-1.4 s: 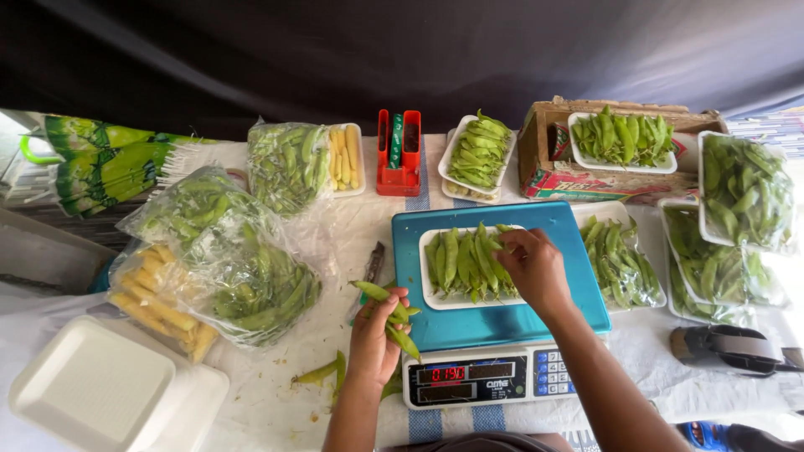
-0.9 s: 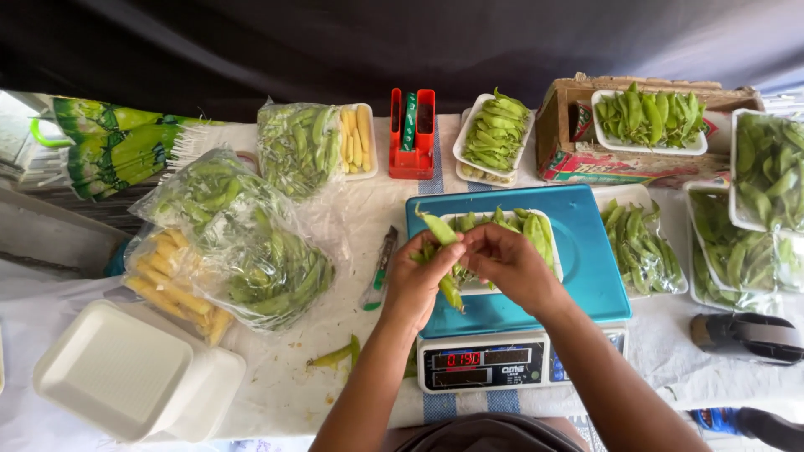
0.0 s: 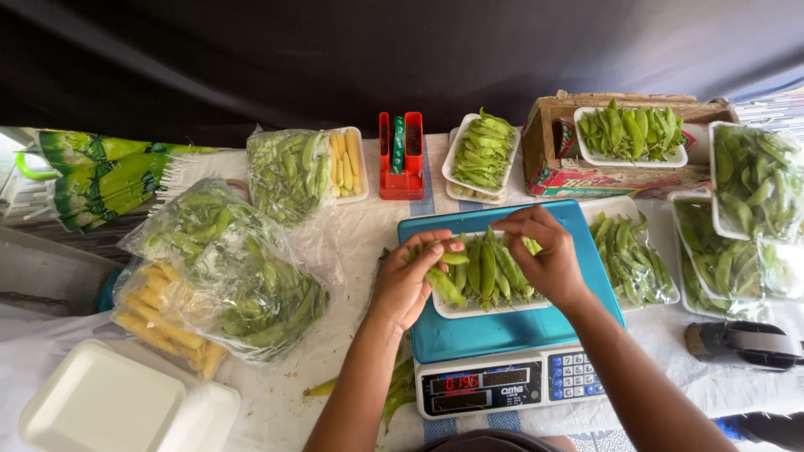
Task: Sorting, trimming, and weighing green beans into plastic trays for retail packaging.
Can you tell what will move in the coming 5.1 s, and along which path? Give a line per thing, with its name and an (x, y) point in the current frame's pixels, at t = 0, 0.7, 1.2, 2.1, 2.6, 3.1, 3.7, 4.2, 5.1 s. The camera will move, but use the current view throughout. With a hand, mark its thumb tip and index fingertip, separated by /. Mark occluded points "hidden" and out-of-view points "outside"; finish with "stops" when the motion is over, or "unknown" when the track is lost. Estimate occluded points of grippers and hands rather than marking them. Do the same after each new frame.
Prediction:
small bunch of green bean pods: (441, 275) (409, 273) (417, 287) (426, 284) (428, 272) (439, 280) (486, 260) (607, 244) (573, 257)
left hand: (442, 245)/(449, 230) (429, 253)/(431, 238) (432, 276)/(429, 277) (446, 279)/(438, 276) (426, 247)/(428, 237) (429, 241)/(441, 230) (398, 299)/(391, 291) (368, 285)/(369, 285) (437, 281)/(440, 280)
right hand: (505, 238)/(490, 231) (485, 252)/(477, 235) (467, 250)/(462, 224) (553, 258)/(546, 251) (522, 247)/(507, 238) (430, 279)/(421, 271) (483, 255)/(475, 244) (605, 213)/(608, 222) (556, 260)/(552, 254)

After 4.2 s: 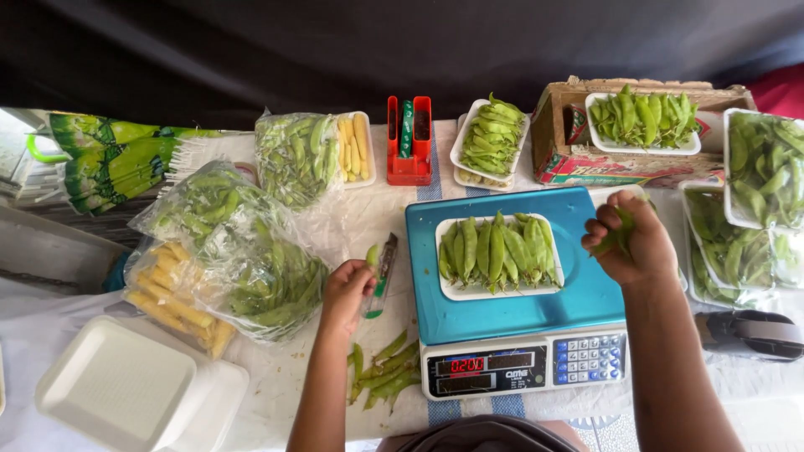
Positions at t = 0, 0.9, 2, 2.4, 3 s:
white tray of green beans: (499, 255) (501, 252) (430, 213) (409, 225) (386, 238)
green utility knife: (382, 274) (382, 274) (365, 271) (326, 344) (287, 361)
small bunch of green bean pods: (616, 232) (581, 247) (513, 251) (491, 273) (463, 300)
left hand: (374, 270)/(375, 271) (443, 268)/(446, 267) (399, 290)/(377, 284) (353, 368)/(335, 369) (323, 382)/(317, 365)
right hand: (615, 200)/(618, 210) (563, 249)/(559, 244) (505, 222)/(509, 223) (487, 245)/(492, 246) (455, 275)/(463, 256)

